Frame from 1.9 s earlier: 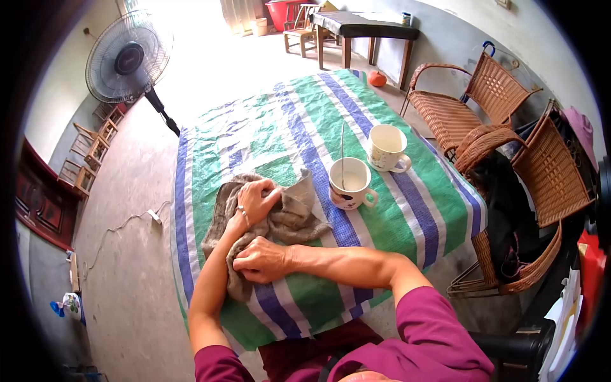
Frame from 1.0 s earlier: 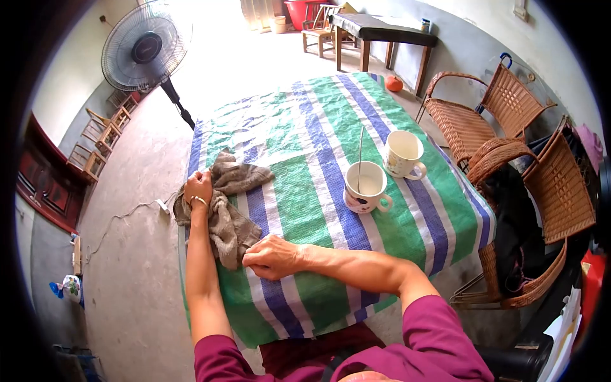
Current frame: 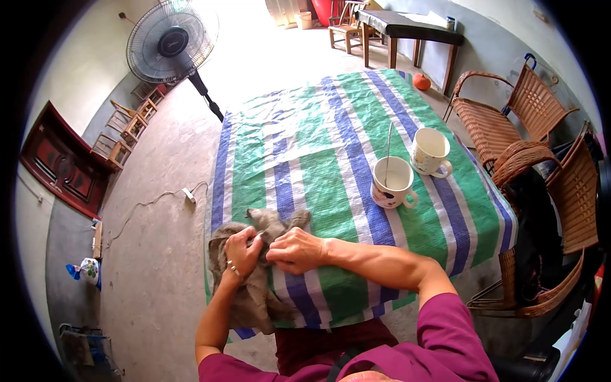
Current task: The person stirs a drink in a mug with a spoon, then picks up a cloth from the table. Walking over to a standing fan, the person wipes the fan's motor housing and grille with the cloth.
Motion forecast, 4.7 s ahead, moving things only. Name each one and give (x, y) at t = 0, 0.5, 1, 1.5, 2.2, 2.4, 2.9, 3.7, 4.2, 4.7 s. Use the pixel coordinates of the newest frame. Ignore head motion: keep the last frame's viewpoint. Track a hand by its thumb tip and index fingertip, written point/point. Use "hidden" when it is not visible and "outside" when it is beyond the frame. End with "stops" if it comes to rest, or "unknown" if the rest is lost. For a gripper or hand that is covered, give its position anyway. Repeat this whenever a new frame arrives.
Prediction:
gray-brown cloth: (258, 267) (305, 219) (315, 190) (301, 175) (249, 203) (248, 211) (251, 238) (288, 221) (302, 201) (284, 184)
left hand: (259, 236)/(255, 239) (325, 186)/(316, 188) (330, 152)/(321, 156) (298, 141)/(291, 145) (232, 167)/(230, 174) (233, 175)/(231, 182) (240, 206)/(237, 214) (306, 183)/(297, 185) (317, 163)/(308, 167) (281, 149)/(275, 156)
right hand: (279, 261)/(274, 258) (281, 272)/(281, 267) (282, 260)/(283, 255) (282, 253)/(281, 250) stops

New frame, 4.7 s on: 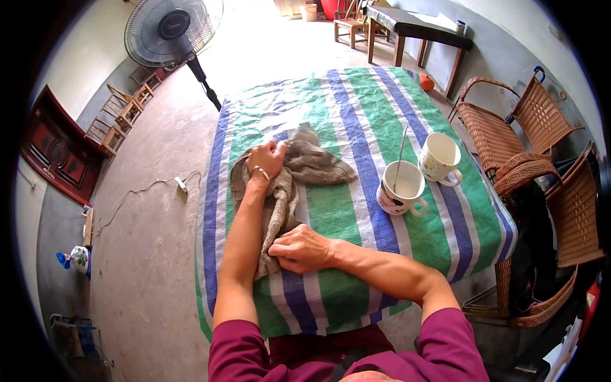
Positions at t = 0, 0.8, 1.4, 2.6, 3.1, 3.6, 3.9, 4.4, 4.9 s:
gray-brown cloth: (284, 181) (245, 201) (246, 210) (241, 188) (251, 205) (259, 220) stops
left hand: (282, 144)/(275, 151) (226, 161)/(223, 169) (226, 171)/(223, 178) (224, 147)/(221, 153) (232, 168)/(230, 176) (240, 179)/(236, 187) stops
right hand: (281, 257)/(280, 254) (281, 257)/(281, 254) (281, 256)/(279, 255) (282, 255)/(283, 254) (282, 255)/(282, 253) (363, 248)/(360, 243) (436, 228)/(432, 224) (422, 154)/(424, 146) (391, 147)/(395, 148)

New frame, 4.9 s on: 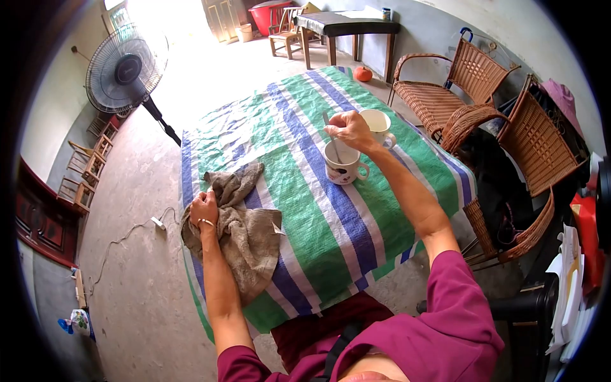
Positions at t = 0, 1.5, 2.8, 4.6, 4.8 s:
long metal spoon: (331, 138) (367, 134) (369, 135) (365, 145) (370, 137)
right hand: (325, 129)/(329, 130) (375, 123)/(374, 125) (377, 119)/(375, 129) (371, 129)/(368, 141) (380, 123)/(377, 133)

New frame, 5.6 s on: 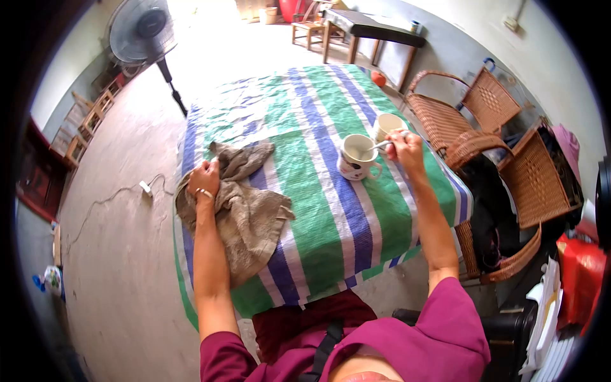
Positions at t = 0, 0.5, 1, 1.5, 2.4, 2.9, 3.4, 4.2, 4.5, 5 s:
left hand: (215, 160)/(211, 167) (215, 161)/(209, 166) (216, 161)/(211, 166) (215, 161)/(210, 166) (215, 162)/(210, 166) (215, 161)/(210, 165) (214, 161)/(210, 166) (215, 171)/(208, 165) (232, 206)/(219, 183) (236, 223)/(227, 202)
right hand: (393, 131)/(387, 139) (383, 132)/(383, 141) (381, 130)/(379, 137) (379, 131)/(377, 141) (377, 134)/(375, 139) (374, 133)/(374, 140) (376, 134)/(375, 142) (386, 143)/(385, 145) (379, 139)/(377, 145) (382, 143)/(381, 146)

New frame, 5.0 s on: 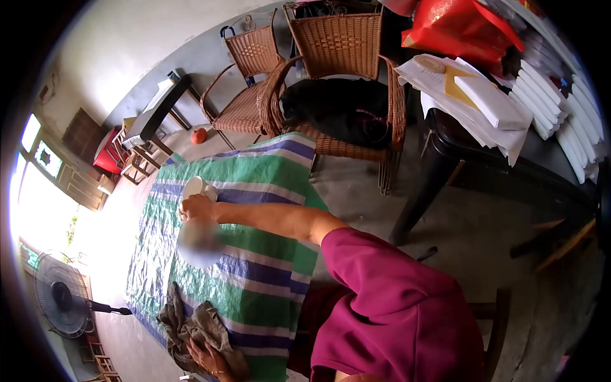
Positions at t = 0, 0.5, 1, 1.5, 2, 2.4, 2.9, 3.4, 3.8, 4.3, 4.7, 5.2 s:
long metal spoon: hidden hidden hidden (183, 220) (162, 230) (165, 221) (166, 219) (158, 220) (178, 229) (167, 220) (166, 221) (172, 226)
left hand: (205, 343)/(189, 339) (205, 343)/(190, 339) (207, 343)/(190, 337) (206, 344)/(189, 339) (207, 343)/(190, 337) (204, 341)/(187, 335) (205, 342)/(186, 335) (210, 347)/(189, 336) (223, 358)/(202, 345) (229, 360)/(211, 348) stops
right hand: (185, 222)/(190, 221) (188, 229)/(188, 223) (188, 219)/(187, 214) (186, 212)/(192, 216) (176, 219)/(178, 217) (176, 215)/(182, 217) (178, 218)/(181, 219) (173, 219)/(174, 217) (188, 217)/(192, 220) (179, 218)/(181, 218) (180, 216)/(179, 218) (183, 219)/(187, 220)

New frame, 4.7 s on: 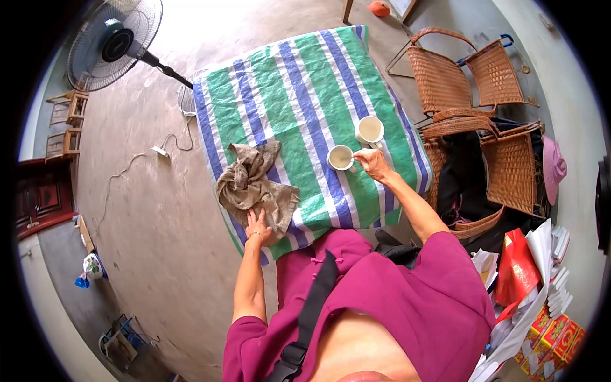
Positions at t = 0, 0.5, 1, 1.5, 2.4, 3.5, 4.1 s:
left hand: (271, 230)/(263, 208) (270, 229)/(262, 208) (264, 228)/(259, 214) (246, 251)/(245, 241) (256, 242)/(255, 238) (227, 287)/(228, 283) (219, 297)/(220, 294)
right hand: (357, 157)/(354, 155) (354, 157)/(353, 155) (356, 160)/(355, 158) (356, 159)/(353, 159) (352, 158)/(351, 158) (307, 192)/(308, 193) (241, 205)/(256, 182)

